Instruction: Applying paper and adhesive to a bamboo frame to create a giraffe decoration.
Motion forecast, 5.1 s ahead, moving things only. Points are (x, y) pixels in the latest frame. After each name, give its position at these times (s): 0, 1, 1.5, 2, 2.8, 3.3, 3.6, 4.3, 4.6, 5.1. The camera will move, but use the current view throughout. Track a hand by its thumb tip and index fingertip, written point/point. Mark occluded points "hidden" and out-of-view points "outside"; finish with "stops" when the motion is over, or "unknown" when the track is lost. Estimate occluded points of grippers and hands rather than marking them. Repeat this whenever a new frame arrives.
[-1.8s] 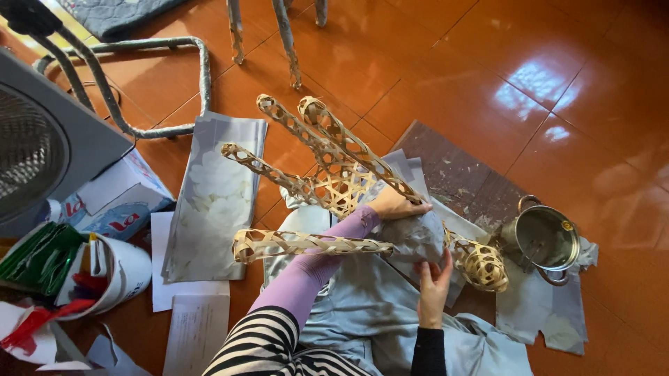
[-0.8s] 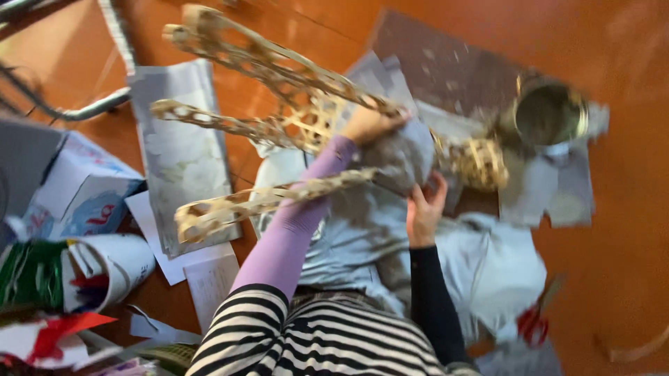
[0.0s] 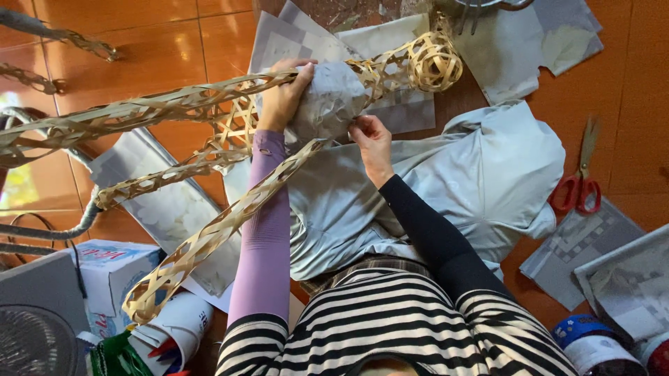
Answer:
woven bamboo giraffe frame: (282, 110) (242, 117) (247, 116) (249, 119) (249, 121) (249, 121) (248, 118) (250, 121) (252, 119) (219, 94)
left hand: (311, 67)/(313, 64) (291, 72)/(291, 64) (291, 75)/(292, 69) (295, 76)/(297, 70) (294, 75)/(296, 69) (294, 74)/(296, 67) (294, 74)/(297, 67) (298, 75)/(300, 69) (301, 78)/(304, 68) (205, 32)/(212, 16)
right hand: (351, 126)/(355, 119) (341, 117)/(345, 113) (345, 115)/(349, 113) (353, 115)/(353, 110) (358, 113)/(359, 112) (357, 115)/(356, 110) (358, 110)/(357, 108) stops

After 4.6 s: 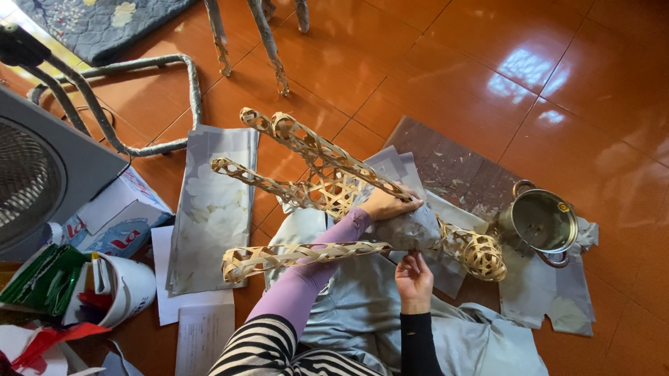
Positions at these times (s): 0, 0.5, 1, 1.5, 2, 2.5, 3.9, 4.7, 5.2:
woven bamboo giraffe frame: (353, 201) (375, 178) (411, 106) (392, 113) (366, 140) (396, 105) (416, 109) (368, 71) (382, 79)
small grey patterned paper sheets: (393, 169) (393, 169) (393, 169) (393, 169) (393, 169) (393, 169) (393, 169) (381, 195) (419, 200)
left hand: (418, 206)/(419, 202) (406, 148)/(408, 143) (346, 58)/(372, 46) (308, 75)/(337, 60) (315, 119)/(336, 107) (369, 182)/(383, 186) (368, 168)/(381, 175) (371, 183)/(381, 183) (378, 187)/(388, 186)
right hand: (420, 254)/(418, 250) (421, 254)/(417, 249) (432, 260)/(442, 232) (421, 280)/(414, 252) (431, 276)/(408, 266) (412, 185)/(399, 183) (436, 224)/(435, 225) (412, 218)/(431, 213) (440, 240)/(448, 234)

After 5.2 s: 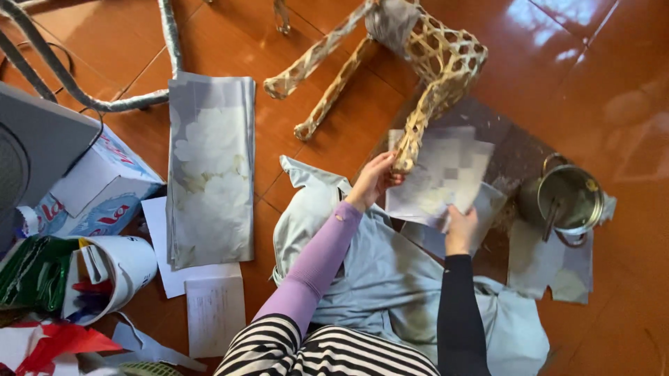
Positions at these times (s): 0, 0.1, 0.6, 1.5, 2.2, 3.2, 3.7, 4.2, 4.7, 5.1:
woven bamboo giraffe frame: (423, 44) (431, 52) (461, 76) (489, 135) stops
small grey patterned paper sheets: (439, 178) (453, 192) (463, 207) (463, 206) (469, 200) (463, 198) (461, 194) (450, 200) (450, 191) (449, 192)
wooden glue brush: (551, 217) (551, 217) (551, 217) (551, 217) (551, 217) (534, 214) (437, 186) (467, 264) (451, 248) (432, 179)
left hand: (390, 156)/(399, 153) (391, 157)/(400, 154) (383, 157)/(395, 164) (400, 195)/(401, 197) (409, 208)/(409, 205) (409, 208)/(409, 203) (413, 203)/(417, 207) (409, 212)/(413, 212) (410, 218)/(410, 213) (412, 217)/(412, 213)
right hand: (448, 205)/(457, 197) (461, 221)/(471, 213) (465, 236)/(471, 232) (463, 237)/(467, 233) (482, 221)/(487, 215) (529, 268)/(529, 255) (443, 227)/(449, 211) (474, 307)/(471, 294) (473, 290)/(468, 271) (437, 222)/(447, 200)

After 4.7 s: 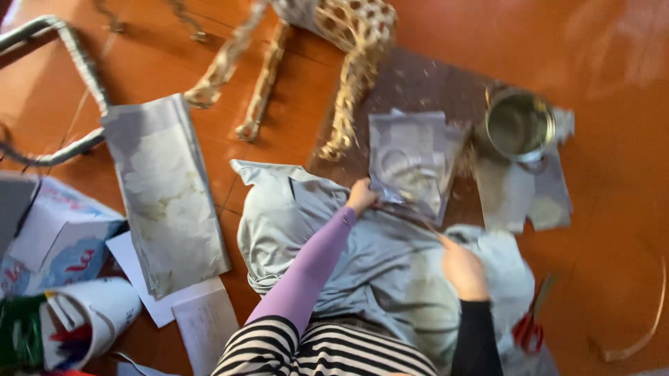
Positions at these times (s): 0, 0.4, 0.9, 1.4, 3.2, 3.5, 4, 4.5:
wooden glue brush: (420, 214) (389, 152) (456, 168) (438, 191) hidden (494, 182) (427, 143) (475, 128)
left hand: (380, 193)/(380, 188) (380, 192)/(380, 188) (380, 193)/(380, 189) (379, 192)/(379, 188) (383, 188)/(384, 185) (379, 187)/(372, 175) (381, 190)/(377, 183) (380, 188)/(378, 181)
right hand: (447, 250)/(440, 233) (404, 191)/(410, 168) (456, 206)/(463, 191) (452, 226)/(456, 210) unknown

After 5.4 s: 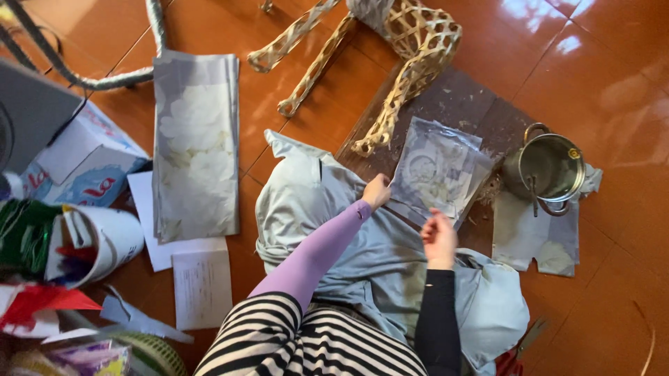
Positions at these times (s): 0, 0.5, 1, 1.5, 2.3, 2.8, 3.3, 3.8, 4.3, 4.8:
small grey patterned paper sheets: (439, 170) (425, 160) stops
stack of white paper sheets: (154, 240) (154, 240) (154, 240) (165, 231) (117, 177) (247, 179) (293, 201) (307, 179) (303, 180) (318, 174)
left hand: (390, 186)/(389, 181) (344, 147)/(348, 142) (201, 180)/(202, 181) (155, 249)/(136, 249) (108, 173)/(104, 173) (178, 146)/(180, 141) (242, 157)/(251, 154) (253, 179)/(252, 157) (254, 177)/(253, 159) (289, 194)/(286, 161)
right hand: (441, 212)/(435, 210) (403, 210)/(400, 209) (403, 202)/(400, 208) (395, 202)/(394, 207) (374, 213)/(374, 206) (380, 206)/(379, 201) (365, 204)/(351, 189) (349, 210)/(348, 203) (351, 219)/(351, 232) (304, 221)/(311, 188)

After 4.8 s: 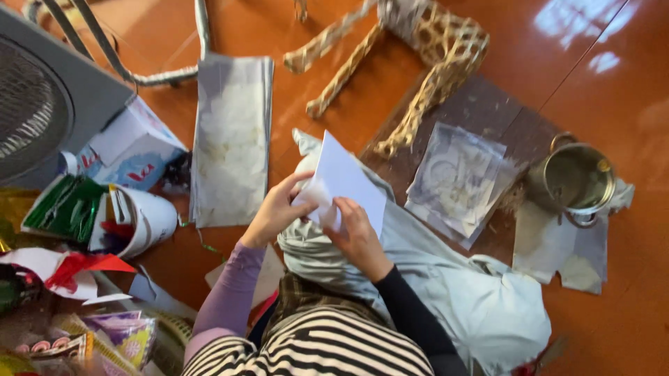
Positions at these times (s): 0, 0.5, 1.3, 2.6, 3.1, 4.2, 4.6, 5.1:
stack of white paper sheets: (345, 188) (345, 184) (343, 188) (346, 206) (351, 218) (356, 216) stops
left hand: (315, 207)/(314, 175) (314, 207)/(313, 172) (321, 201)/(318, 170) (320, 204)/(318, 195) (326, 209)/(318, 195) (326, 213)/(324, 191) (323, 211)/(326, 190) (328, 212)/(334, 189)
right hand: (327, 234)/(336, 202) (334, 228)/(339, 211) (360, 216)/(355, 203) (336, 228)/(338, 227) (331, 230)/(333, 227) (333, 228)/(329, 225) (332, 229)/(333, 225) (334, 227)/(337, 221)

